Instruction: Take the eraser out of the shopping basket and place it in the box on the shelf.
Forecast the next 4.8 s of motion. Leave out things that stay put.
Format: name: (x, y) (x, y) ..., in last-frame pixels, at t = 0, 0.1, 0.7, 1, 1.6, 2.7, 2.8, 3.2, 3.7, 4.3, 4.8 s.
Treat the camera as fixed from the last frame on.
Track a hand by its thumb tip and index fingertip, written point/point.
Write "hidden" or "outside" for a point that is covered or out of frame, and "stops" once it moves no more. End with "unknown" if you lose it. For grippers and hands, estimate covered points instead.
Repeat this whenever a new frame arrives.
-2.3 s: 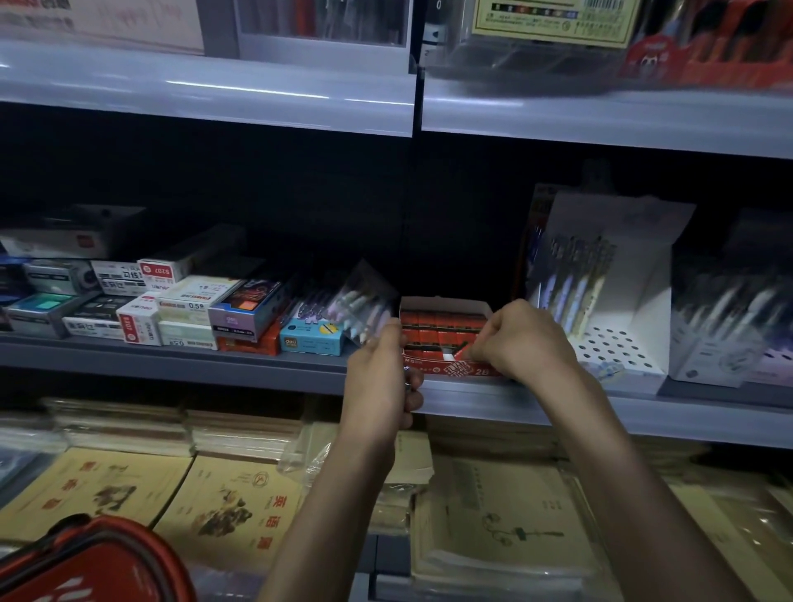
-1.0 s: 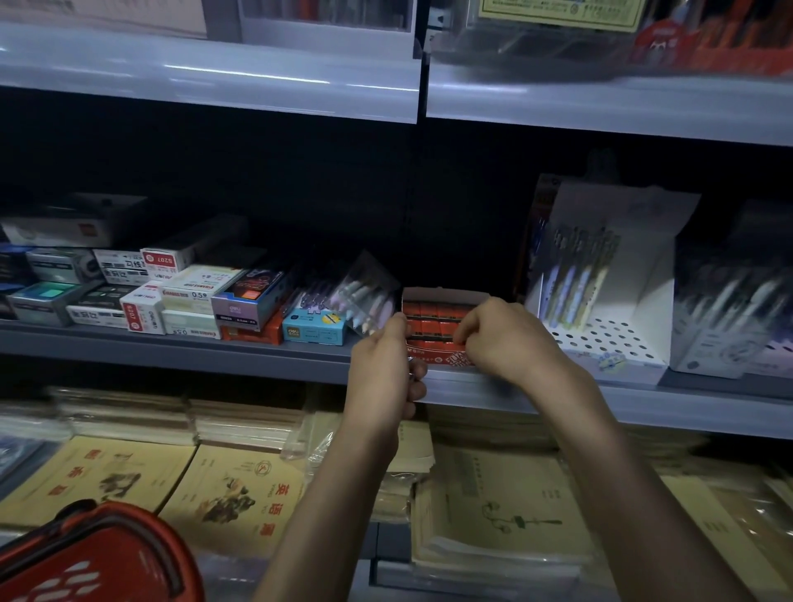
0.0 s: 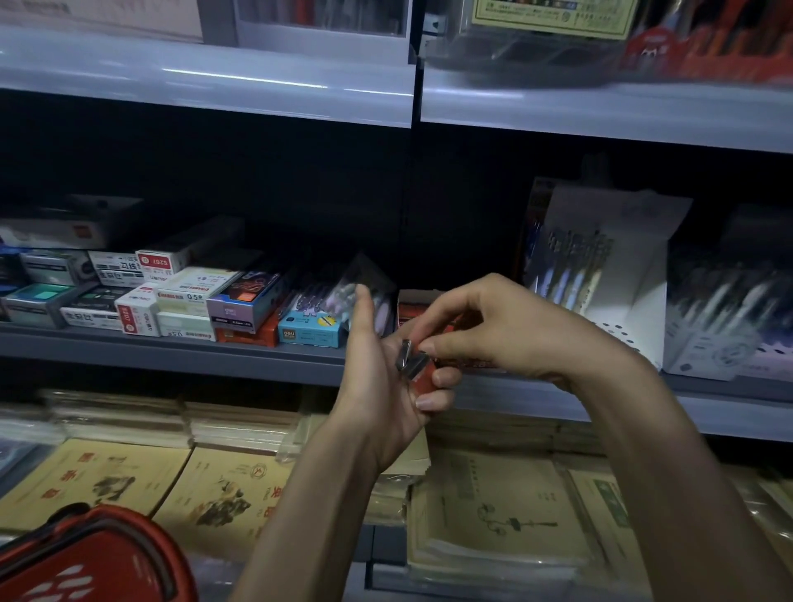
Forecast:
small red eraser: (410, 361) (414, 358) (479, 333) (477, 325) (471, 339) hidden hidden hidden hidden hidden hidden
small red eraser: (424, 381) (424, 382) hidden hidden hidden (410, 355) (414, 353) (440, 347) (496, 339) hidden hidden
left hand: (366, 284)/(460, 317) (371, 284)/(459, 324) (406, 330)/(420, 329) (405, 330)/(418, 328) (404, 330)/(414, 326) (348, 294)/(419, 308) (348, 294)/(421, 308) (374, 286)/(436, 300) (425, 353)/(419, 338) (438, 349)/(413, 337) (438, 350)/(414, 341)
right hand: (422, 348)/(414, 346) (432, 340)/(423, 337) (488, 323)/(488, 331) (479, 319)/(487, 316) (472, 337)/(475, 324) (500, 346)/(472, 349) (501, 341)/(474, 342) (439, 330)/(447, 319) (495, 324)/(484, 321) (498, 334)/(482, 335) (492, 364)/(479, 358)

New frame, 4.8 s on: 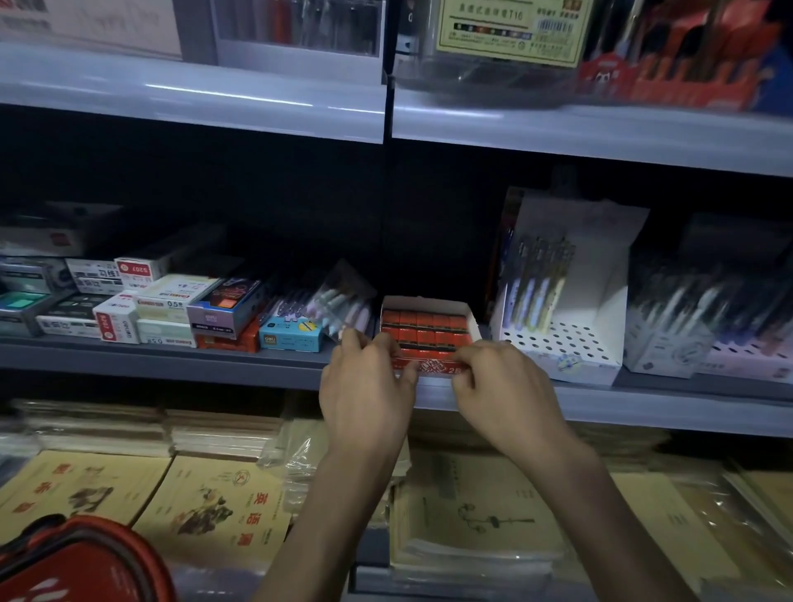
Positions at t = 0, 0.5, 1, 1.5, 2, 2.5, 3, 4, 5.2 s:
red shopping basket: (81, 567) (81, 567) (81, 567) (81, 567) (81, 567) outside outside stops
left hand: (415, 354)/(392, 345) (420, 383)/(397, 338) (336, 506)/(334, 392) outside outside outside outside outside outside
right hand: (466, 366)/(455, 361) (459, 376)/(464, 336) (361, 448)/(407, 353) outside/(24, 533) outside outside outside outside outside

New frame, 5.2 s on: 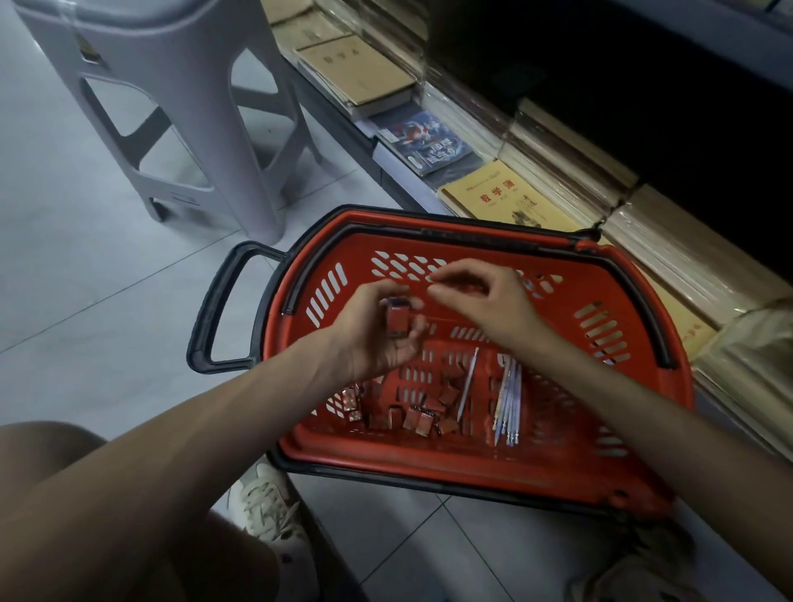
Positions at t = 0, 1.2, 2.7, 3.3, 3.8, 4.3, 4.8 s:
bunch of red erasers: (396, 318) (397, 351) (373, 346) (367, 349) (405, 362) (400, 339) (404, 324)
small red eraser: hidden hidden hidden (433, 397) (432, 308) (410, 333) hidden
left hand: (410, 295)/(421, 308) (392, 302)/(418, 329) (370, 305)/(404, 323) (370, 305)/(386, 322) (398, 306)/(433, 340) (408, 292)/(440, 318) (416, 285)/(425, 299)
right hand: (432, 295)/(432, 280) (452, 406)/(432, 390) (431, 420)/(401, 414) (434, 417)/(422, 387) (437, 336)/(428, 281) (415, 353)/(399, 316) (458, 292)/(442, 284)

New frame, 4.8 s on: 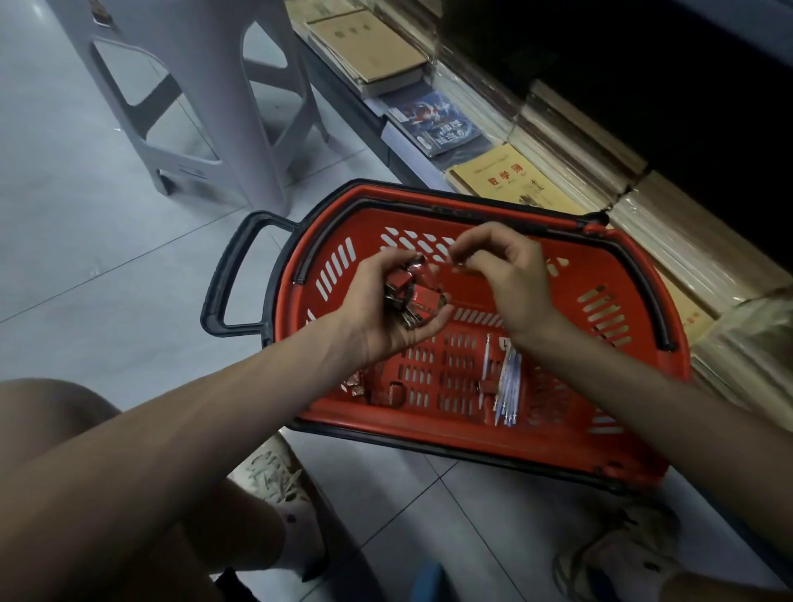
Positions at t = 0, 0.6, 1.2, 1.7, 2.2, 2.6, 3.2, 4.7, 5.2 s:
bunch of red erasers: (413, 295) (403, 300) (478, 287) outside hidden outside outside outside outside
small red eraser: hidden hidden (562, 286) hidden hidden outside outside outside outside
left hand: (426, 258)/(434, 272) (414, 267)/(431, 282) (499, 247)/(512, 261) outside unknown
right hand: (467, 266)/(451, 257) (491, 382)/(483, 374) (552, 307)/(554, 288) unknown

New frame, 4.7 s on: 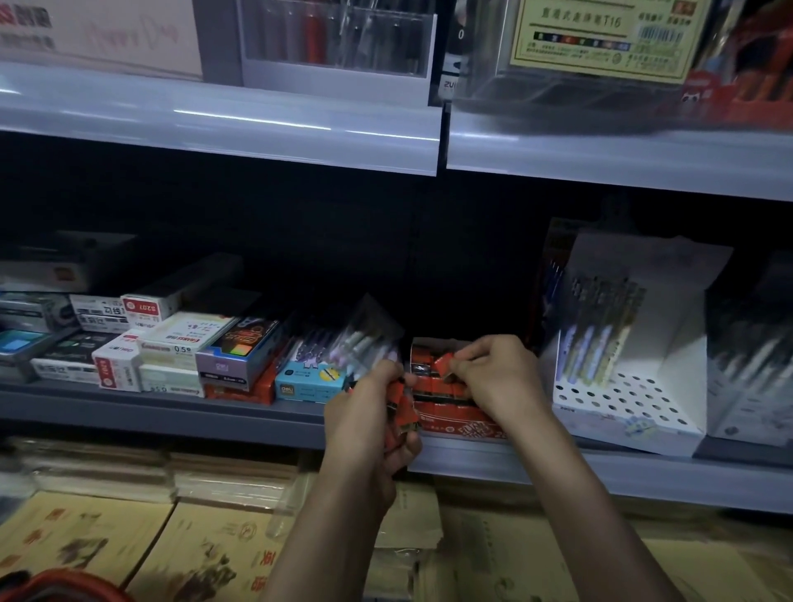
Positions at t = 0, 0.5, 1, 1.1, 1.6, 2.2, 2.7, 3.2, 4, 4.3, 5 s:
bunch of red erasers: (399, 412) (396, 410) (406, 419) (405, 422) (394, 419) (402, 427) (406, 428) (394, 412) (421, 434) (417, 424) (422, 448)
small red eraser: (444, 364) (439, 375) (441, 377) stops
small red eraser: hidden hidden (398, 390) (398, 395) (480, 367) (463, 382) stops
small red eraser: hidden hidden hidden hidden hidden hidden hidden hidden (427, 393) (500, 354) (484, 379)
left hand: (406, 364)/(414, 376) (403, 357)/(418, 373) (373, 337)/(410, 366) (371, 341)/(407, 369) (388, 365)/(414, 375) (397, 366)/(419, 382) (405, 375)/(423, 389) (377, 352)/(434, 373) (408, 368)/(426, 394) (408, 374)/(432, 389) (421, 390)/(439, 413)
right hand: (450, 353)/(453, 361) (451, 359)/(447, 346) (399, 388)/(398, 364) (400, 397)/(396, 375) (485, 344)/(473, 339) (463, 385)/(463, 369) (462, 366)/(462, 347) (452, 353)/(455, 345) (438, 408)/(434, 392) (518, 363)/(508, 339) (497, 369)/(476, 354)

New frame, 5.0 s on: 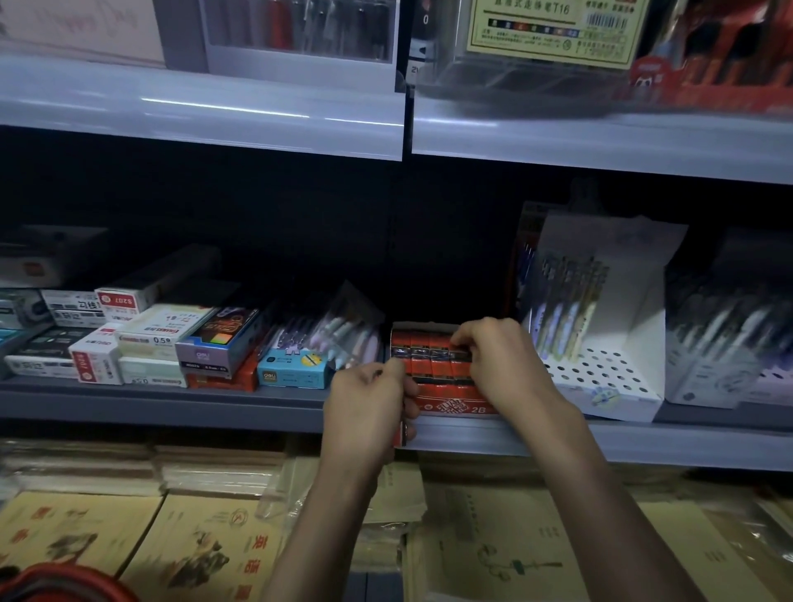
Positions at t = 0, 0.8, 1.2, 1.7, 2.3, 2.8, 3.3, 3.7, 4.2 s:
bunch of red erasers: (401, 425) (410, 417) (398, 408) (397, 406) (384, 407) (380, 404) (397, 411) (393, 407) (390, 425)
small red eraser: hidden (393, 371) (474, 335) (479, 362) (476, 355) hidden hidden hidden hidden
small red eraser: hidden hidden hidden hidden (378, 379) (373, 376) (393, 374) (428, 327) (405, 367)
left hand: (400, 370)/(417, 391) (362, 334)/(409, 361) (380, 333)/(413, 373) (385, 350)/(413, 375) (338, 325)/(413, 358) (335, 325)/(409, 355) (329, 309)/(427, 346) (379, 340)/(411, 359) (380, 364)/(397, 368)
right hand: (473, 349)/(453, 336) (393, 385)/(396, 367) (484, 341)/(483, 325) (492, 355)/(478, 360) (503, 349)/(487, 353) (490, 363)/(475, 352) (406, 364)/(398, 343) (445, 326)/(437, 316) (406, 349)/(409, 346)

